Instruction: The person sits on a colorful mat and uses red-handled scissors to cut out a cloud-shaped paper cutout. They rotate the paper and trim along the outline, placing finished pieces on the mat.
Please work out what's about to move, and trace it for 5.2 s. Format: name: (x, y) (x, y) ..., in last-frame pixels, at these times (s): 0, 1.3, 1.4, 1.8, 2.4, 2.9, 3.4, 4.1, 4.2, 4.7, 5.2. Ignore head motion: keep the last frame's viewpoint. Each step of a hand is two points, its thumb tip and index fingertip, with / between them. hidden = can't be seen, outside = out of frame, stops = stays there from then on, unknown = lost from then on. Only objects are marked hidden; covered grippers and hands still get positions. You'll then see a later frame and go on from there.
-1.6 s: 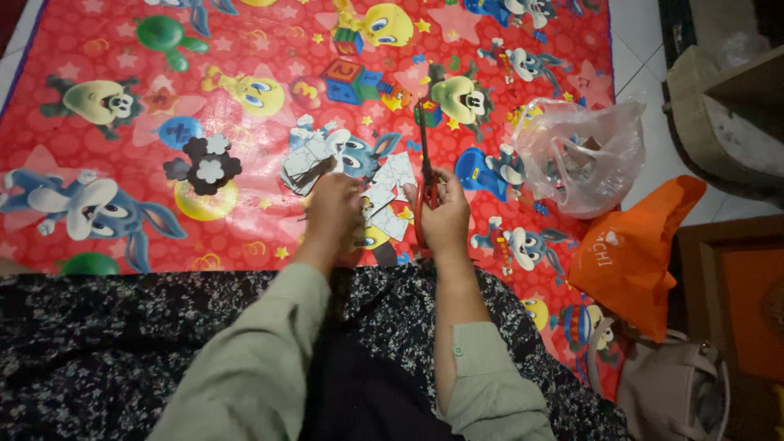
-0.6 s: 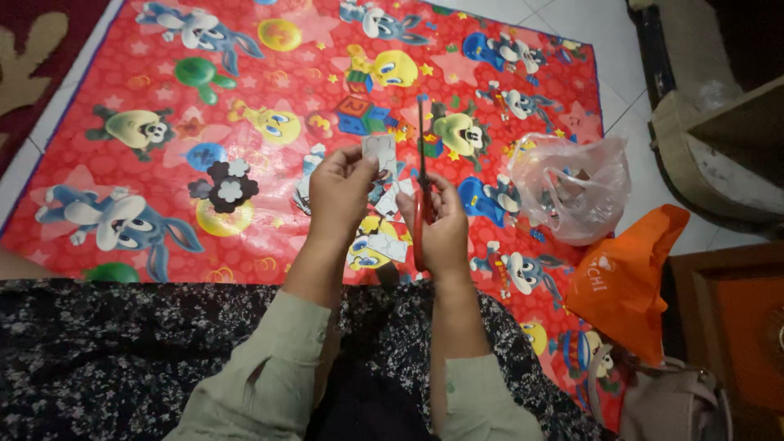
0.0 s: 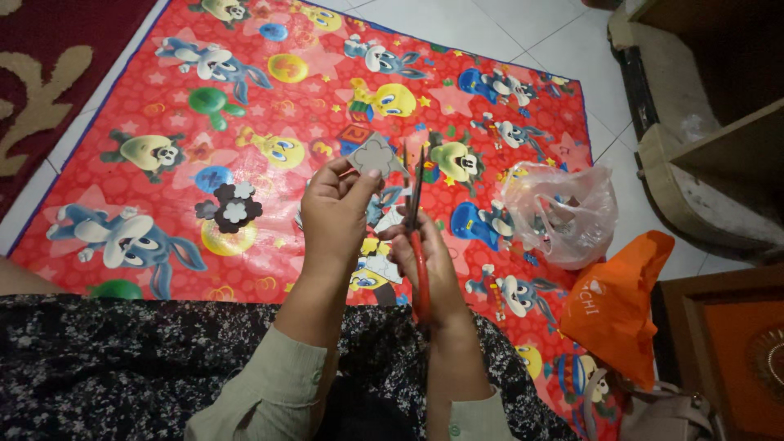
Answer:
small white paper with cloud-shaped outline: (374, 159) (389, 187) (389, 188) (391, 189) (390, 188) (385, 186) (398, 190) (394, 192) stops
left hand: (372, 170)/(367, 161) (394, 197)/(390, 190) (394, 198)/(390, 191) (398, 199)/(394, 192) (396, 199)/(391, 191) (390, 196)/(390, 191) (404, 204)/(400, 198) (401, 204)/(393, 201) (400, 204)/(393, 200) (407, 212)/(400, 197) (401, 206)/(399, 198)
right hand: (395, 236)/(399, 211) (409, 247)/(390, 235) (409, 248)/(391, 234) (404, 240)/(396, 226) (403, 241)/(397, 226) (399, 248)/(394, 235) (410, 249)/(395, 230) (412, 255)/(399, 234) stops

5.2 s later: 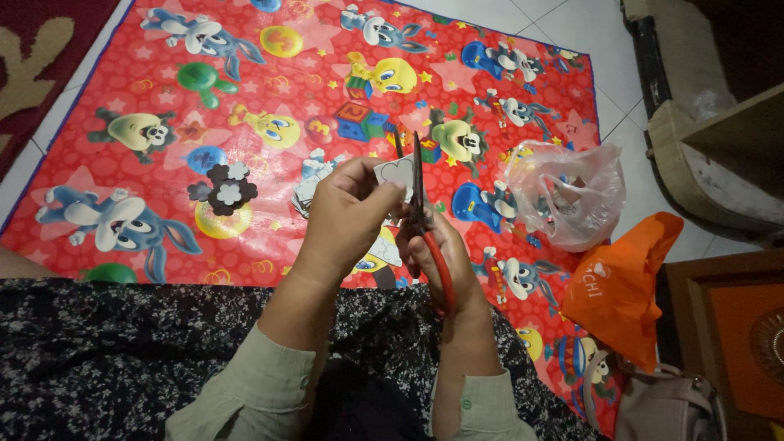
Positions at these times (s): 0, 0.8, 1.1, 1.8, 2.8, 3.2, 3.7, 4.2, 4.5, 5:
red-handled scissors: (418, 219) (417, 211) (413, 189) (398, 143) (434, 214) (430, 215) (430, 217) (433, 216) (434, 212) (432, 209)
small white paper with cloud-shaped outline: (394, 176) (400, 182) (395, 162) (381, 117) (412, 184) (411, 187) (412, 189) stops
left hand: (401, 185)/(399, 177) (405, 180)/(403, 177) (400, 154)/(399, 150) (387, 96)/(384, 101) (415, 184)/(413, 179) (413, 185)/(409, 179) (409, 182)/(415, 184) stops
right hand: (415, 238)/(397, 211) (416, 225)/(396, 210) (397, 202)/(390, 184) (381, 160)/(371, 151) (413, 247)/(399, 214) (410, 239)/(406, 205) (411, 243)/(403, 205) (413, 240)/(407, 201) (410, 235)/(406, 206) (406, 225)/(411, 196)

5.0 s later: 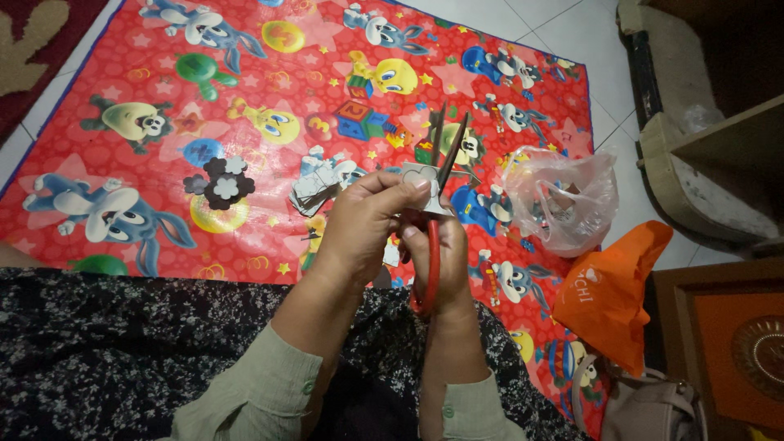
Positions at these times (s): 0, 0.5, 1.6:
red-handled scissors: (432, 211) (424, 212) (412, 216)
small white paper with cloud-shaped outline: (420, 189) (407, 188) (387, 181)
left hand: (416, 181)/(415, 188) (402, 182)/(397, 185) (388, 174)/(387, 173)
right hand: (407, 226)/(413, 197) (405, 236)/(404, 208) (400, 240)/(396, 219)

